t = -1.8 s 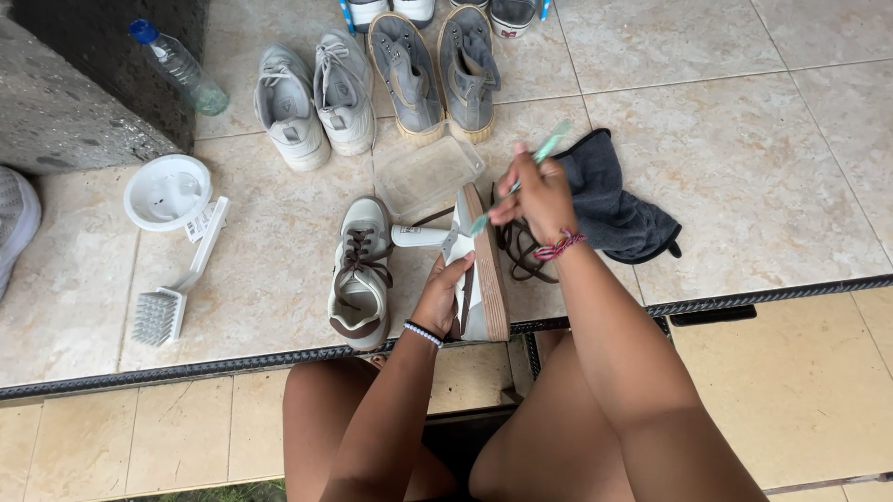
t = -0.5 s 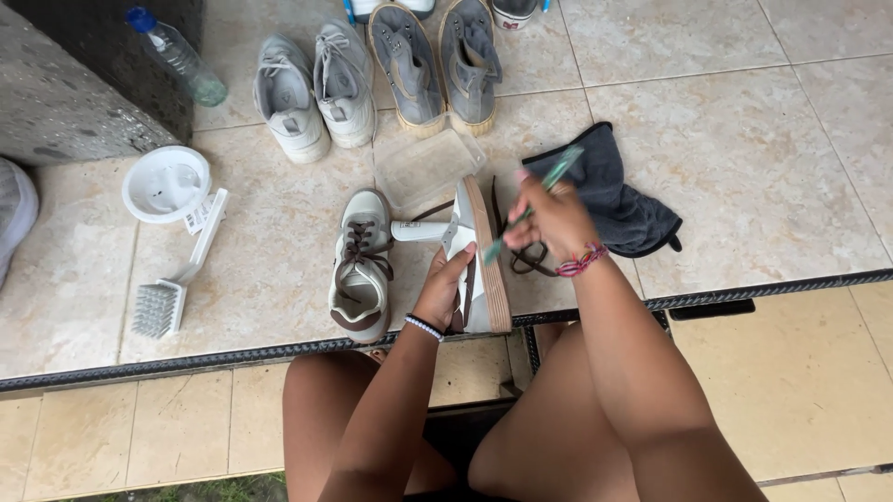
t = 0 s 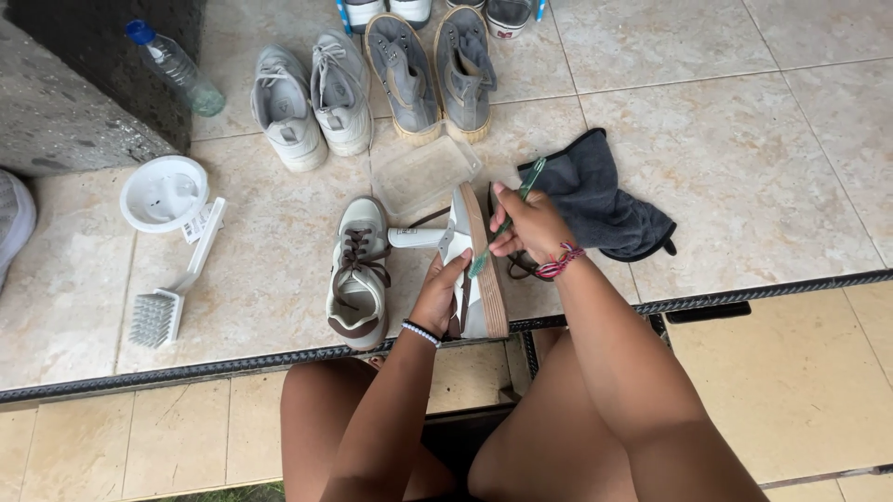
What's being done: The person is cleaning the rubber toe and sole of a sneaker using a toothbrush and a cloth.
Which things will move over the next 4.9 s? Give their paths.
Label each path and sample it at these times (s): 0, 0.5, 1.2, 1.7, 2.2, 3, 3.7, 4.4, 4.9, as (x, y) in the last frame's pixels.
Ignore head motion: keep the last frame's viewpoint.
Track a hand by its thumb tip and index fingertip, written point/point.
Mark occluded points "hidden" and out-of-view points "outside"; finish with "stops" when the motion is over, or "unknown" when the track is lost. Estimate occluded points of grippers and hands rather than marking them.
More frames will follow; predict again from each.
green toothbrush: (508, 218) (508, 197) (495, 216) (507, 190) (526, 179) (520, 185) (505, 167) (506, 181) (482, 243)
right hand: (497, 184)/(498, 222) (501, 170)/(499, 202) (481, 194)/(484, 227) (501, 164)/(495, 195) (518, 161)/(515, 190) (528, 163)/(505, 186) (508, 166)/(492, 162) (507, 183)/(498, 178) (460, 250)/(467, 249)

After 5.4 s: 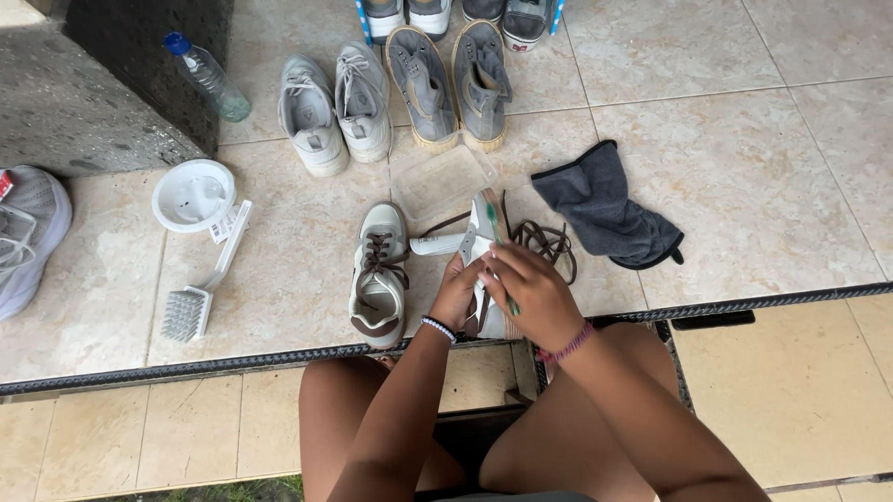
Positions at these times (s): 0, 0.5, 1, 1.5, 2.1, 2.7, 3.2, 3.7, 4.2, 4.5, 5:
green toothbrush: (502, 261) (501, 245) (509, 263) (506, 273) (495, 249) (516, 223) (519, 214) (524, 264) (509, 224) (517, 242) (510, 244)
left hand: (492, 250)/(491, 237) (490, 255)/(489, 242) (492, 250)/(493, 237) (492, 252)/(493, 240) (487, 254)/(487, 243) (510, 251)/(489, 228) (483, 239)/(496, 238) (483, 226)/(492, 233) (494, 229)/(501, 229) (498, 220)/(498, 229) (495, 239)/(500, 238)
right hand: (480, 275)/(485, 264) (482, 265)/(486, 249) (492, 274)/(495, 272) (496, 285)/(498, 283) (483, 259)/(483, 252) (536, 232)/(512, 224) (543, 230)/(522, 209) (541, 274)/(524, 256) (520, 248)/(505, 214) (533, 266)/(515, 237) (519, 273)/(510, 240)

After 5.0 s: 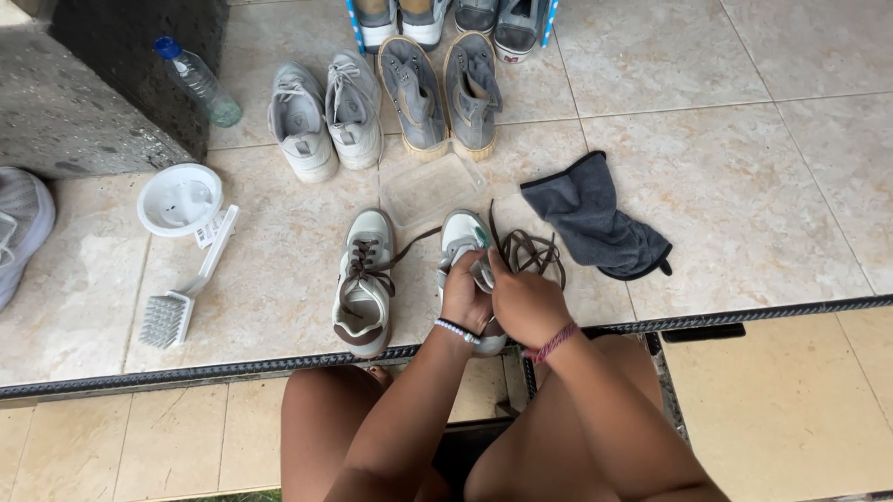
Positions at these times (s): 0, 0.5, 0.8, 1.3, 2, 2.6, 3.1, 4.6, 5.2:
green toothbrush: (493, 259) (498, 258) (488, 227) (491, 231) (498, 268) (493, 253) (492, 246) (493, 254) (485, 249)
unlaced white and brown sneaker: (469, 279) (469, 279) (471, 278) (469, 278) (470, 278) (471, 277) (469, 275) (462, 276) (449, 279)
left hand: (481, 254)/(486, 253) (491, 246)/(492, 246) (493, 255)/(492, 249) (493, 259)/(489, 254) (490, 258)/(486, 254) (492, 259)/(493, 256) (476, 242)/(483, 246) (471, 260)/(473, 255) (443, 258)/(452, 257)
right hand: (500, 289)/(493, 255) (503, 278)/(498, 246) (492, 241)/(486, 217) (494, 260)/(494, 224) (503, 304)/(502, 263) (493, 282)/(495, 243) (500, 267)/(495, 240) (496, 280)/(492, 247) (491, 286)/(486, 248)

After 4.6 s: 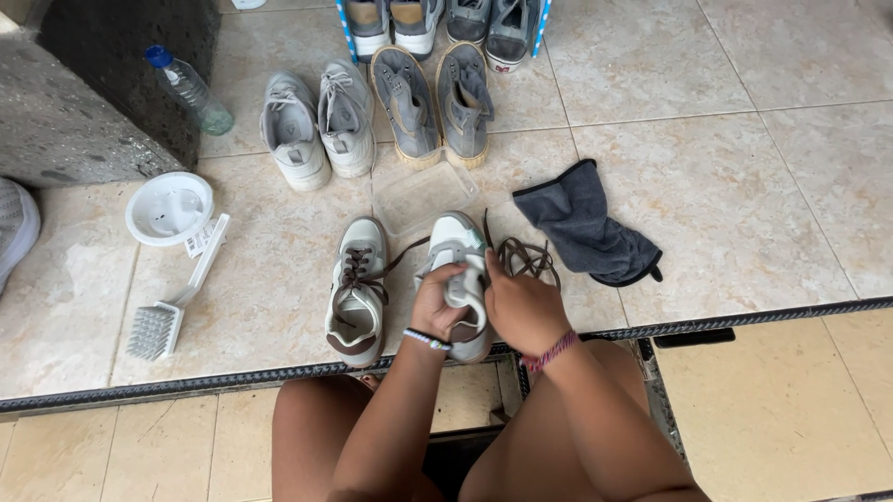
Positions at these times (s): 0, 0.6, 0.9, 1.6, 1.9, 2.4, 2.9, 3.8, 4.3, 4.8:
green toothbrush: (490, 264) (482, 258) (475, 239) (468, 204) (471, 209) (479, 222) (472, 213) (469, 201) (473, 188) (462, 236)
left hand: (467, 269)/(469, 263) (439, 267)/(448, 266) (439, 260)/(451, 260) (434, 260)/(449, 260) (433, 268)/(450, 265) (427, 266)/(447, 260) (418, 257)/(438, 251) (421, 258)/(441, 254) (433, 263)/(448, 259) (451, 255)/(457, 253)
right hand: (493, 290)/(488, 257) (487, 296)/(483, 257) (479, 271)/(472, 236) (479, 214)/(471, 201) (481, 215)/(471, 206) (482, 225)/(476, 219) (476, 224)/(470, 213) (475, 215)/(468, 203) (483, 212)/(472, 185) (475, 257)/(462, 238)

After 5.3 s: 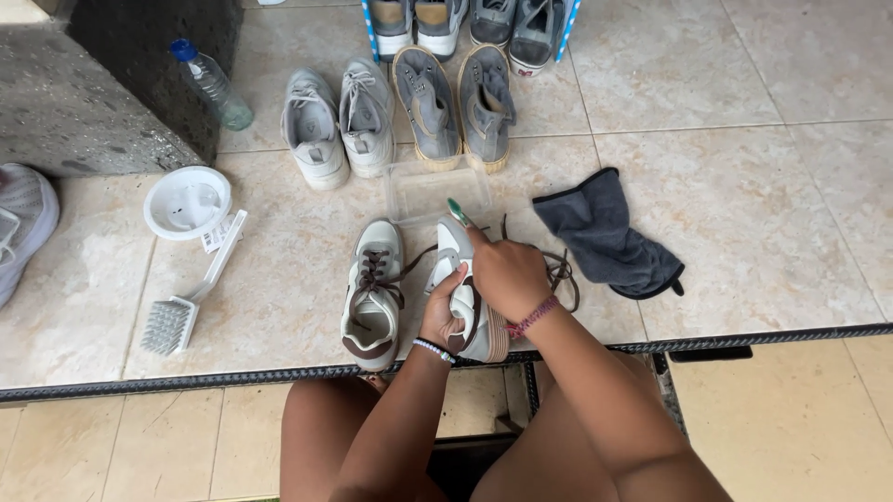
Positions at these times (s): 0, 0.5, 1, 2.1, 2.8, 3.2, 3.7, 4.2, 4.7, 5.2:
green toothbrush: (472, 231) (466, 222) (485, 239) (489, 267) (473, 232) (488, 252) (471, 264) (465, 255) (464, 255) (468, 238)
left hand: (466, 262)/(481, 259) (475, 260)/(488, 257) (477, 256)/(476, 271) (467, 262)/(474, 262) (466, 263)/(479, 260) (469, 262)/(477, 261) (465, 273)/(477, 269) (461, 275)/(472, 270) stops
right hand: (481, 257)/(471, 235) (477, 251)/(465, 230) (493, 266)/(482, 247) (498, 298)/(486, 268) (477, 256)/(468, 233) (494, 282)/(483, 254) (477, 290)/(469, 271) (479, 288)/(459, 252) (473, 284)/(456, 253) (473, 275)/(463, 236)

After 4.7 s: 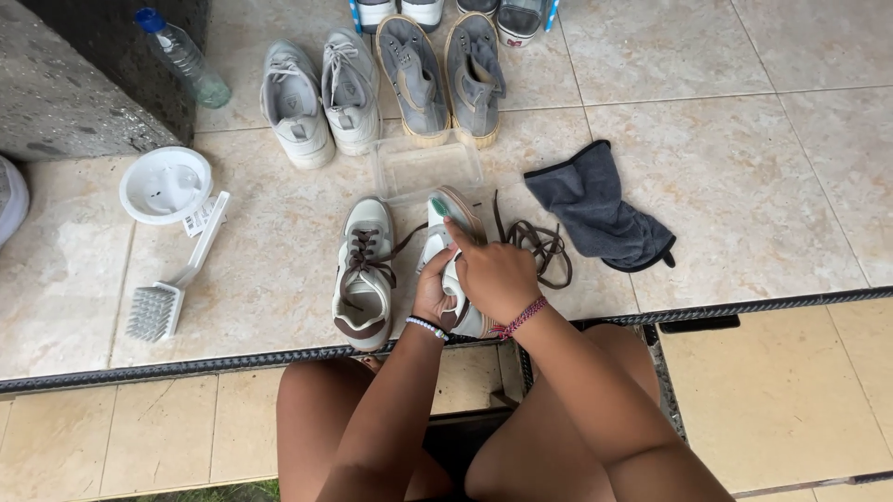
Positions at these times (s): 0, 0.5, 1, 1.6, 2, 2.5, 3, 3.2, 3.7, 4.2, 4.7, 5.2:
green toothbrush: (455, 230) (458, 213) (470, 221) (487, 249) (481, 237) (486, 248) (475, 245) (477, 242) (475, 244) (482, 253) (481, 250) (485, 238)
left hand: (451, 253)/(461, 247) (449, 255)/(460, 249) (456, 239)/(465, 236) (460, 243)/(469, 241) (456, 243)/(469, 241) (463, 240)/(472, 239) (452, 245)/(463, 242) (455, 242)/(467, 238) (456, 239)/(465, 236) (458, 244)/(470, 242) (458, 239)/(469, 238) (462, 231)/(470, 231)
right hand: (465, 260)/(447, 229) (465, 250)/(453, 211) (476, 253)/(462, 215) (498, 294)/(488, 245) (486, 280)/(478, 227) (496, 289)/(484, 239) (485, 282)/(469, 236) (483, 277)/(468, 237) (485, 282)/(469, 240) (494, 288)/(475, 246) (492, 281)/(472, 244) (492, 269)/(482, 226)

